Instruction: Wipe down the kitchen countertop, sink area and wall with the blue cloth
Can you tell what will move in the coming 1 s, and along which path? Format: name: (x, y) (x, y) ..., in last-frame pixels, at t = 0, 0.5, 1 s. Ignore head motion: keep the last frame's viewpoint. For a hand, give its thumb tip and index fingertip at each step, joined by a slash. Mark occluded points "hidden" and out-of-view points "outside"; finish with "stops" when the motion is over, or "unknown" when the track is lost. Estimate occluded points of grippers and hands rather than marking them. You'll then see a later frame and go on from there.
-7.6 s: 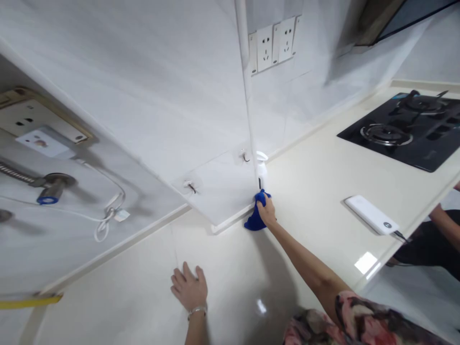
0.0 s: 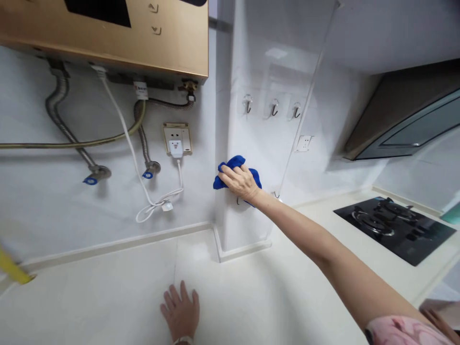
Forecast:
blue cloth: (237, 176) (268, 288) outside
left hand: (190, 291)/(181, 282) (192, 295)/(183, 285) (239, 321)/(230, 287)
right hand: (224, 175)/(219, 176) (260, 261)/(253, 254) (252, 302)/(250, 307)

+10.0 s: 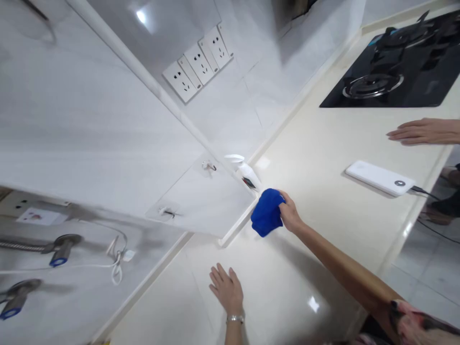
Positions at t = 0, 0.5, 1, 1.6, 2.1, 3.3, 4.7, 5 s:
blue cloth: (267, 213) (237, 185) (223, 163) (204, 146) (169, 101) (288, 239) (277, 214) (252, 258)
right hand: (275, 201)/(272, 192) (237, 179)/(237, 170) (219, 158)/(214, 144) (197, 136)/(189, 121) (134, 69)/(128, 46) (286, 216)/(276, 201) (267, 216)/(271, 203) (247, 266)/(241, 252)

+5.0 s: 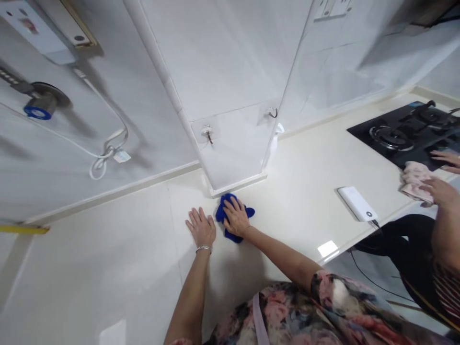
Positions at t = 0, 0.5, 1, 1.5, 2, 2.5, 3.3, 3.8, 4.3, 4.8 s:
blue cloth: (232, 217) (261, 246) (296, 247) (287, 217) (218, 229) (248, 252) (257, 184) (228, 202) (219, 236) (244, 253)
left hand: (209, 217)/(200, 209) (209, 218)/(201, 209) (187, 224)/(179, 215) (184, 227)/(174, 218) (183, 227)/(173, 219) (182, 225)/(172, 217) (183, 228)/(173, 219) (183, 227)/(173, 219) (182, 230)/(175, 222) (239, 252)/(234, 237)
right hand: (225, 220)/(223, 209) (255, 249)/(249, 237) (286, 242)/(286, 229) (280, 211)/(286, 202) (208, 234)/(209, 216) (238, 249)/(238, 237) (254, 179)/(262, 175) (220, 204)/(223, 193) (218, 236)/(211, 227) (242, 247)/(244, 230)

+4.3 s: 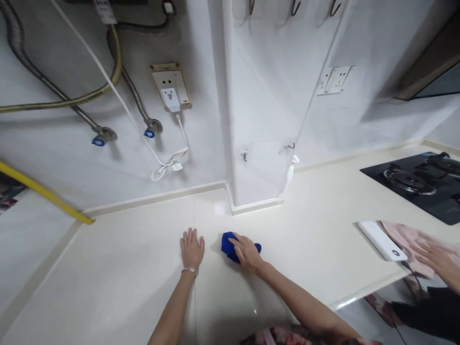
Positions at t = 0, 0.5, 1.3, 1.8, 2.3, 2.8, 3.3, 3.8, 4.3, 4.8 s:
blue cloth: (236, 247) (260, 267) (185, 273) (205, 252) (215, 243) (212, 247) (211, 214) (226, 192) (223, 185) (228, 208)
left hand: (202, 237)/(196, 229) (255, 264)/(251, 250) (185, 267)/(178, 262) (210, 250)/(203, 243) (207, 229)/(206, 223) (224, 254)/(215, 238) (207, 210)/(205, 209) (227, 195)/(225, 191) (225, 187)/(226, 184) (229, 211)/(232, 207)
right hand: (235, 247)/(229, 238) (260, 258)/(261, 244) (309, 272)/(303, 258) (308, 270)/(302, 256) (308, 269)/(301, 255) (307, 270)/(301, 256) (307, 272)/(302, 257) (308, 276)/(303, 257) (307, 279)/(305, 257) (308, 273)/(303, 255)

